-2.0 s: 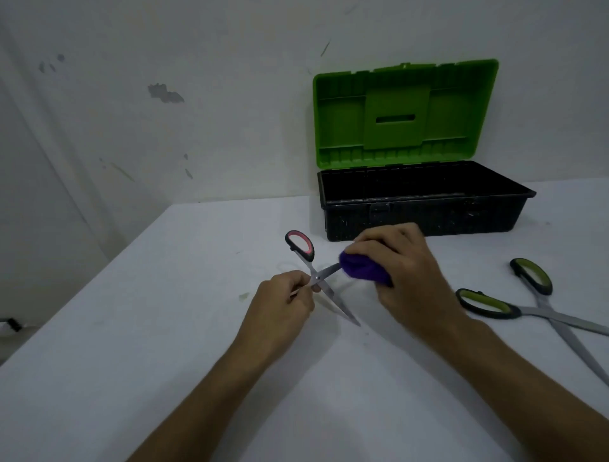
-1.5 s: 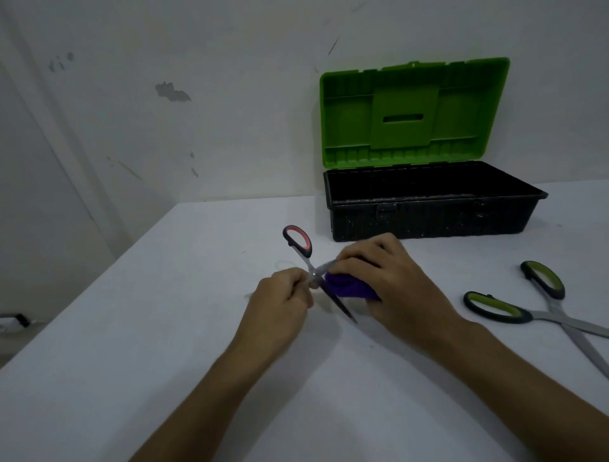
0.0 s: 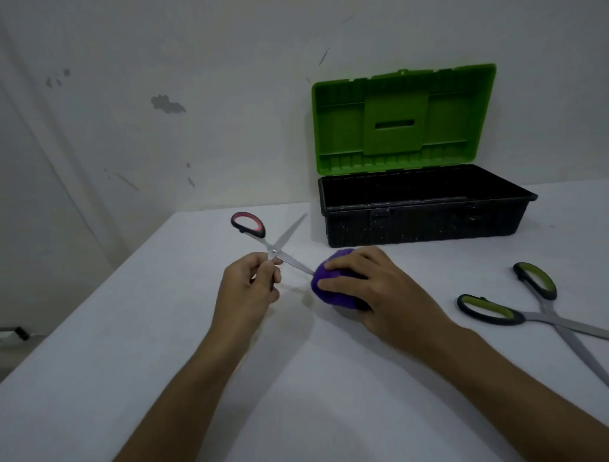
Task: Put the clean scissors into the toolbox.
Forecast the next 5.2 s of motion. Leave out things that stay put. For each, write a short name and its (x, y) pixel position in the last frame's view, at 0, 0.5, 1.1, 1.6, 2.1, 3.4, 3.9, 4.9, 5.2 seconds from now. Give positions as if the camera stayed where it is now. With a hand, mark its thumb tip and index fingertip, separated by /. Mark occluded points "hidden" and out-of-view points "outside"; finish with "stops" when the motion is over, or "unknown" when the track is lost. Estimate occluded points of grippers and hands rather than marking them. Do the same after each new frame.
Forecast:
small pink and black scissors: (274, 251) (304, 264) (321, 287) (319, 293) (319, 294) (311, 282) (308, 291) (314, 277) (316, 282)
purple and black cloth: (337, 281) (380, 249) (350, 267) (343, 277) (344, 275) (362, 244) (346, 259) (362, 248) (338, 263)
left hand: (268, 262)/(282, 273) (293, 272)/(297, 283) (313, 285)/(314, 299) (317, 287)/(316, 302) (317, 290)/(314, 307) (307, 281)/(304, 297) (306, 284)/(300, 302) (290, 270)/(302, 277) (313, 275)/(321, 265)
right hand: (343, 313)/(322, 279) (371, 264)/(381, 214) (355, 297)/(338, 246) (356, 302)/(328, 266) (355, 298)/(340, 256) (366, 269)/(360, 238) (363, 283)/(342, 254) (369, 270)/(365, 235) (340, 284)/(340, 246)

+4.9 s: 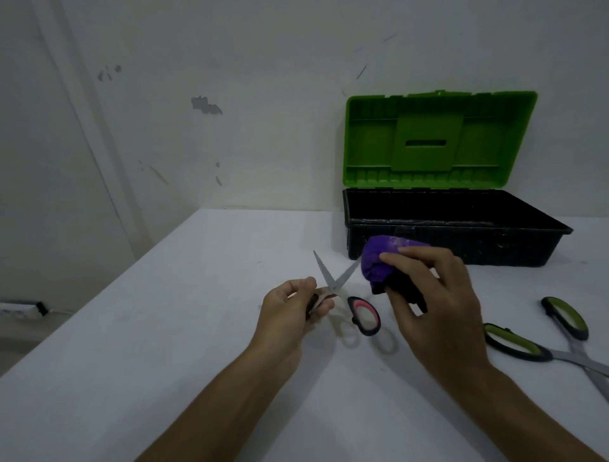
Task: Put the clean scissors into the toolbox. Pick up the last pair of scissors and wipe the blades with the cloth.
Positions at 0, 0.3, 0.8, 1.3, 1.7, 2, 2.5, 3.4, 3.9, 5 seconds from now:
small pink and black scissors: (335, 288) (337, 293) (325, 276) (329, 310) (336, 304) (337, 302) (341, 301) (342, 292) (401, 212) (399, 221)
purple and black cloth: (388, 264) (363, 277) (392, 265) (355, 284) (372, 272) (392, 265) (403, 258) (438, 244) (478, 184) (592, 194)
left hand: (312, 278)/(323, 286) (336, 285)/(344, 276) (341, 291)/(329, 267) (350, 320)/(328, 281) (318, 266)/(323, 284) (304, 274)/(310, 285) (311, 279)/(314, 293) (316, 270)/(318, 281) (407, 212)/(399, 195) (515, 224)/(475, 244)
right hand: (393, 287)/(392, 252) (363, 298)/(367, 260) (393, 282)/(403, 245) (372, 313)/(355, 275) (388, 300)/(372, 267) (406, 289)/(389, 258) (416, 286)/(403, 249) (457, 270)/(440, 233) (492, 194)/(473, 164) (603, 218)/(600, 173)

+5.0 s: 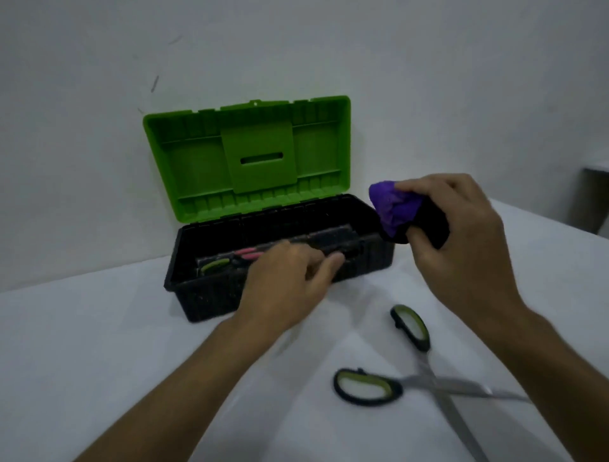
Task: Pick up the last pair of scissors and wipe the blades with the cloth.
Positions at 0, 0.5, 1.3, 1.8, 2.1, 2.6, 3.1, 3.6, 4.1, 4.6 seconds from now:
large green and black scissors: (430, 382) (420, 384) (169, 424) (160, 435) (164, 421) (171, 413) (162, 414) (168, 414) (162, 413) (162, 425)
purple and black cloth: (401, 211) (468, 311) (203, 370) (196, 389) (249, 329) (254, 324) (216, 345) (208, 360) (208, 368) (193, 384)
left hand: (344, 255)/(312, 286) (395, 399)/(399, 375) outside/(155, 408) outside/(155, 409) outside/(156, 414) outside/(151, 382) (157, 461)/(141, 377) outside/(148, 376) outside/(139, 377) outside/(145, 371)
right hand: (416, 233)/(400, 188) (480, 333)/(467, 284) (237, 405)/(191, 389) (229, 419)/(174, 397) (277, 346)/(237, 326) (285, 339)/(242, 314) (246, 362)/(210, 335) (232, 378)/(202, 348) (238, 378)/(199, 362) (218, 413)/(175, 388)

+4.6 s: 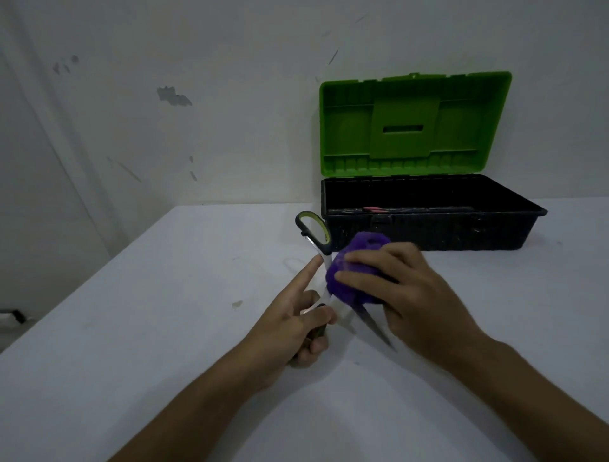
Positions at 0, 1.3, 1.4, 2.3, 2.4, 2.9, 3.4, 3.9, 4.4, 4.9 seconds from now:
large green and black scissors: (332, 289) (314, 267) (301, 260) (311, 265) (310, 265) (297, 253) (315, 269) (324, 275) (313, 257) (326, 272)
purple and black cloth: (357, 269) (347, 297) (355, 308) (347, 295) (350, 295) (354, 294) (346, 293) (347, 279) (342, 284) (346, 265)
left hand: (331, 308)/(326, 252) (308, 293)/(300, 237) (298, 288)/(289, 234) (308, 293)/(300, 241) (307, 292)/(299, 240) (297, 281)/(286, 230) (313, 297)/(305, 240) (325, 298)/(316, 243) (312, 284)/(300, 229) (328, 297)/(321, 241)
right hand: (369, 294)/(348, 266) (369, 328)/(332, 294) (372, 333)/(337, 301) (371, 323)/(335, 290) (376, 315)/(339, 287) (380, 311)/(344, 283) (334, 331)/(328, 275) (358, 305)/(341, 269) (356, 323)/(333, 278) (365, 306)/(342, 267)

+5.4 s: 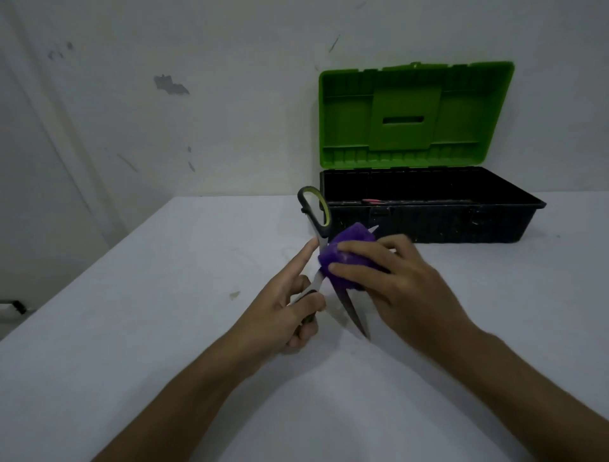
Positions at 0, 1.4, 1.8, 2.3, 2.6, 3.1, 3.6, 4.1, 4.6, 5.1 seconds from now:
large green and black scissors: (326, 267) (329, 281) (321, 273) (332, 275) (340, 275) (335, 271) (297, 242) (311, 255) (349, 282) (347, 283)
purple and black cloth: (348, 256) (364, 247) (346, 259) (355, 255) (372, 244) (359, 258) (354, 274) (379, 254) (384, 242) (397, 233)
left hand: (325, 293)/(322, 236) (322, 293)/(319, 302) (328, 289)/(325, 303) (322, 287)/(316, 307) (329, 288)/(323, 307) (325, 284)/(321, 302) (331, 286)/(316, 276) (330, 309)/(306, 268) (342, 340)/(322, 283) (334, 340)/(321, 284)
right hand: (363, 297)/(339, 260) (375, 270)/(357, 247) (362, 299)/(337, 274) (371, 285)/(349, 262) (382, 268)/(367, 244) (367, 283)/(354, 257) (361, 295)/(349, 261) (385, 268)/(378, 233) (389, 260)/(377, 231) (402, 246)/(389, 215)

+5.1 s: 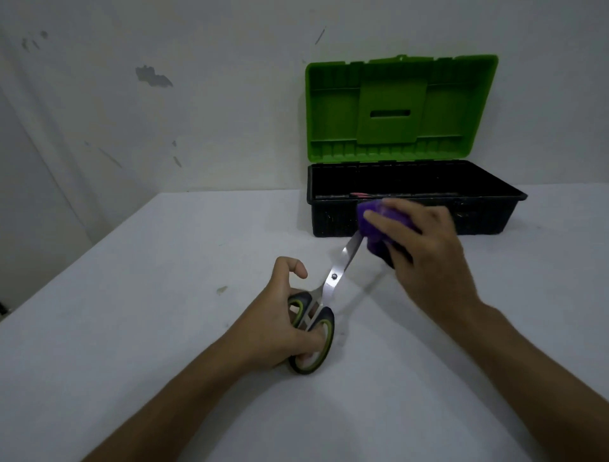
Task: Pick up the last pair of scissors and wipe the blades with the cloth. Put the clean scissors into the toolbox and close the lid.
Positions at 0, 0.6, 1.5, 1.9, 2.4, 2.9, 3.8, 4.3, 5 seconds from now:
large green and black scissors: (334, 276) (315, 283) (315, 272) (325, 279) (314, 266) (173, 269) (359, 121) (398, 171) (398, 171)
purple and black cloth: (383, 227) (335, 261) (356, 245) (364, 237) (390, 211) (276, 231) hidden hidden hidden
green toolbox lid: (394, 111) (394, 111) (394, 111) (394, 111) (394, 111) (394, 111) (394, 111) (394, 111) (402, 99)
left hand: (321, 333)/(308, 278) (317, 328)/(303, 274) (318, 308)/(313, 307) (312, 318)/(308, 314) (304, 308)/(296, 303) (185, 316)/(174, 314) (339, 145)/(343, 156) (397, 162)/(393, 179) (395, 62)/(390, 66)
right hand: (389, 240)/(375, 209) (341, 288)/(339, 286) (372, 260)/(371, 254) (392, 252)/(385, 256) (415, 226)/(403, 230) (304, 248)/(282, 240) (413, 152)/(404, 154) (432, 195)/(427, 198) (431, 93)/(434, 63)

